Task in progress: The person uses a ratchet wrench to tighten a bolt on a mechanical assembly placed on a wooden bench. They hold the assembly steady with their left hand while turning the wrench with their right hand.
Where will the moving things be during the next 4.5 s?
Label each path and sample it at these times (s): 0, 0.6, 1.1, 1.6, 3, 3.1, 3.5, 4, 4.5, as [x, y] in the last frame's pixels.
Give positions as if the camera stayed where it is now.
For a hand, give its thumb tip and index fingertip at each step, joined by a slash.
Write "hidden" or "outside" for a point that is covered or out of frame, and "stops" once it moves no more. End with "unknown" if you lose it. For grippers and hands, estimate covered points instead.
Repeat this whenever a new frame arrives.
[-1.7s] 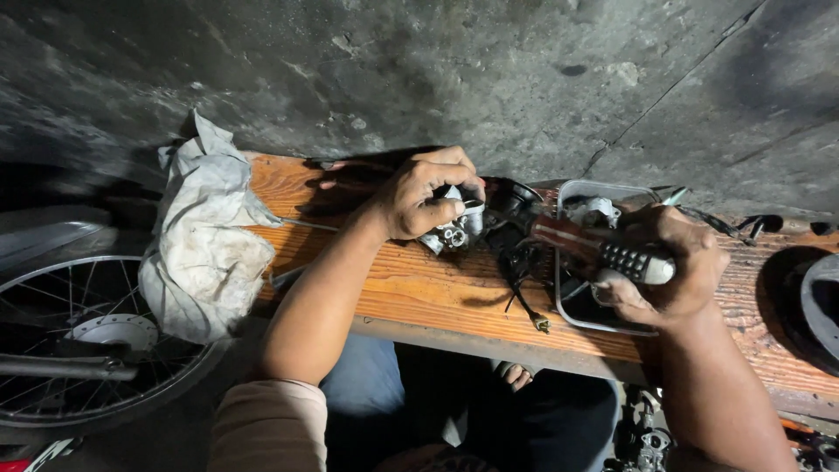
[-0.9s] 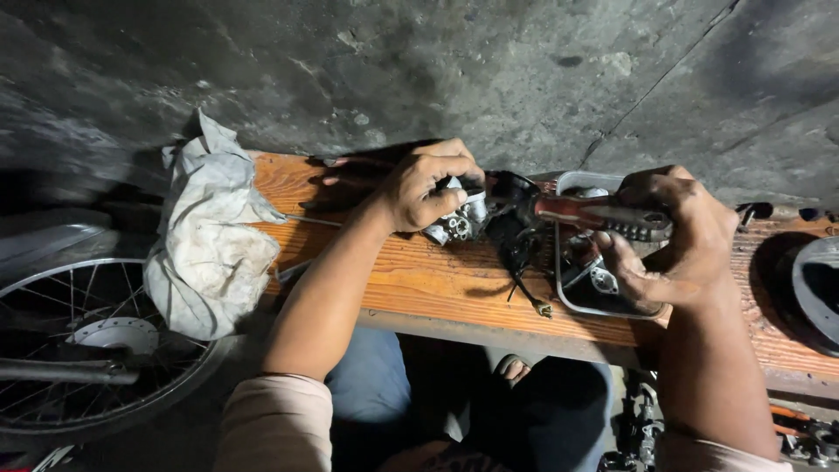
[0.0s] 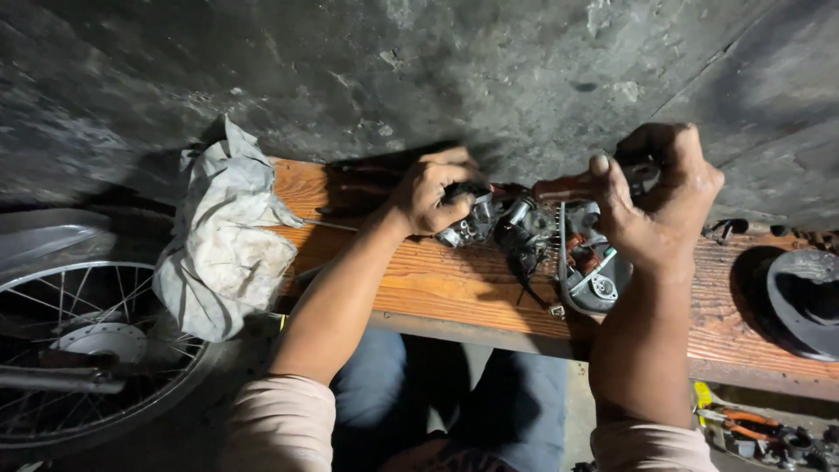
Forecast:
red and black handled driver tool: [586, 185] [586, 193] [569, 175] [572, 180] [578, 188] [577, 188] [575, 191] [574, 198] [569, 201]
silver metal carburetor assembly: [468, 216] [464, 216] [451, 214] stops
left hand: [468, 201]/[488, 187] [478, 203]/[485, 189] [469, 197]/[481, 196] [470, 198]/[481, 195] [469, 214]/[478, 201] [469, 215]/[475, 199] [466, 212]/[485, 197] stops
right hand: [602, 154]/[634, 154] [606, 184]/[645, 159] [569, 155]/[599, 144] [583, 151]/[609, 145] [596, 192]/[621, 151] [593, 192]/[619, 155] [599, 201]/[634, 150] [592, 210]/[614, 165] [579, 219]/[614, 168]

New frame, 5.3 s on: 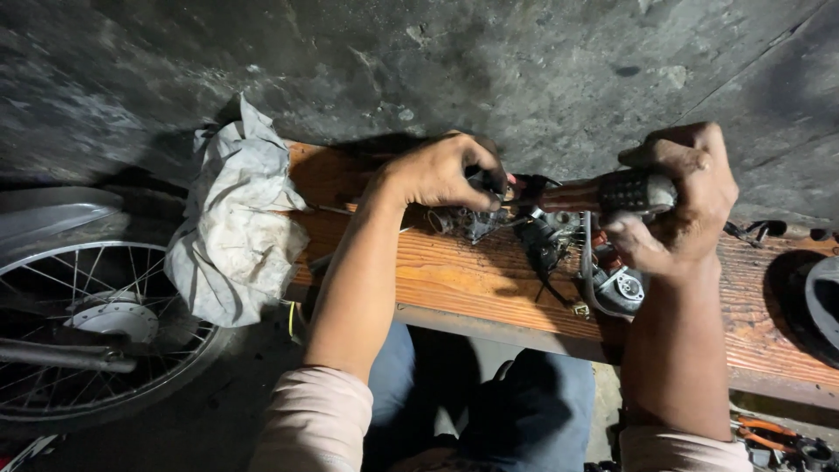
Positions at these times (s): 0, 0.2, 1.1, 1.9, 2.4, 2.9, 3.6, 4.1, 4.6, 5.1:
red and black handled driver tool: [599, 194] [601, 193] [599, 186] [592, 183] [593, 177] [594, 176] [597, 172] [597, 181] [595, 191] [601, 184]
left hand: [497, 212]/[502, 192] [496, 211]/[505, 193] [495, 211]/[500, 191] [493, 207]/[496, 177] [500, 207]/[502, 191] [509, 198]/[500, 190] [512, 195]/[505, 190] [513, 192]/[503, 185] [513, 191]/[496, 185] [509, 190]/[508, 170]
right hand: [607, 221]/[634, 157] [603, 216]/[641, 149] [630, 201]/[654, 127] [610, 213]/[655, 130] [613, 197]/[656, 119] [606, 193]/[660, 115] [613, 190]/[683, 108] [613, 201]/[667, 122] [620, 212]/[646, 136] [633, 197]/[664, 126]

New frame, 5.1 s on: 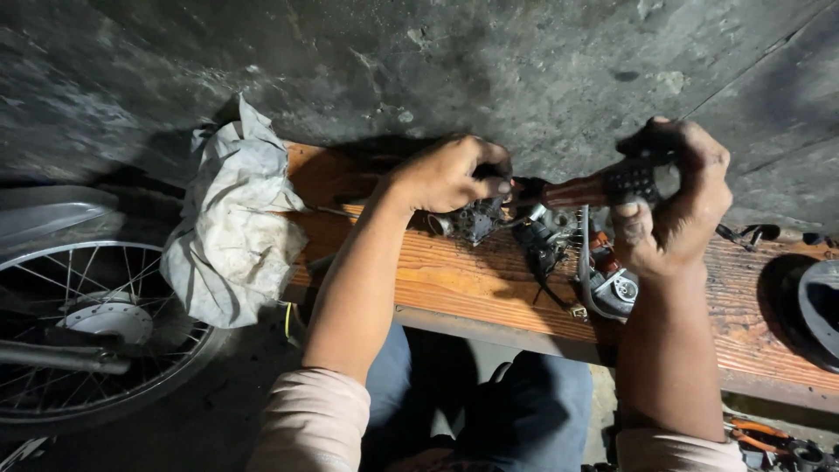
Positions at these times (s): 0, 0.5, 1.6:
red and black handled driver tool: [600, 187] [576, 192] [615, 192]
right hand: [632, 201]/[663, 131] [570, 214]/[579, 163] [638, 194]/[687, 164]

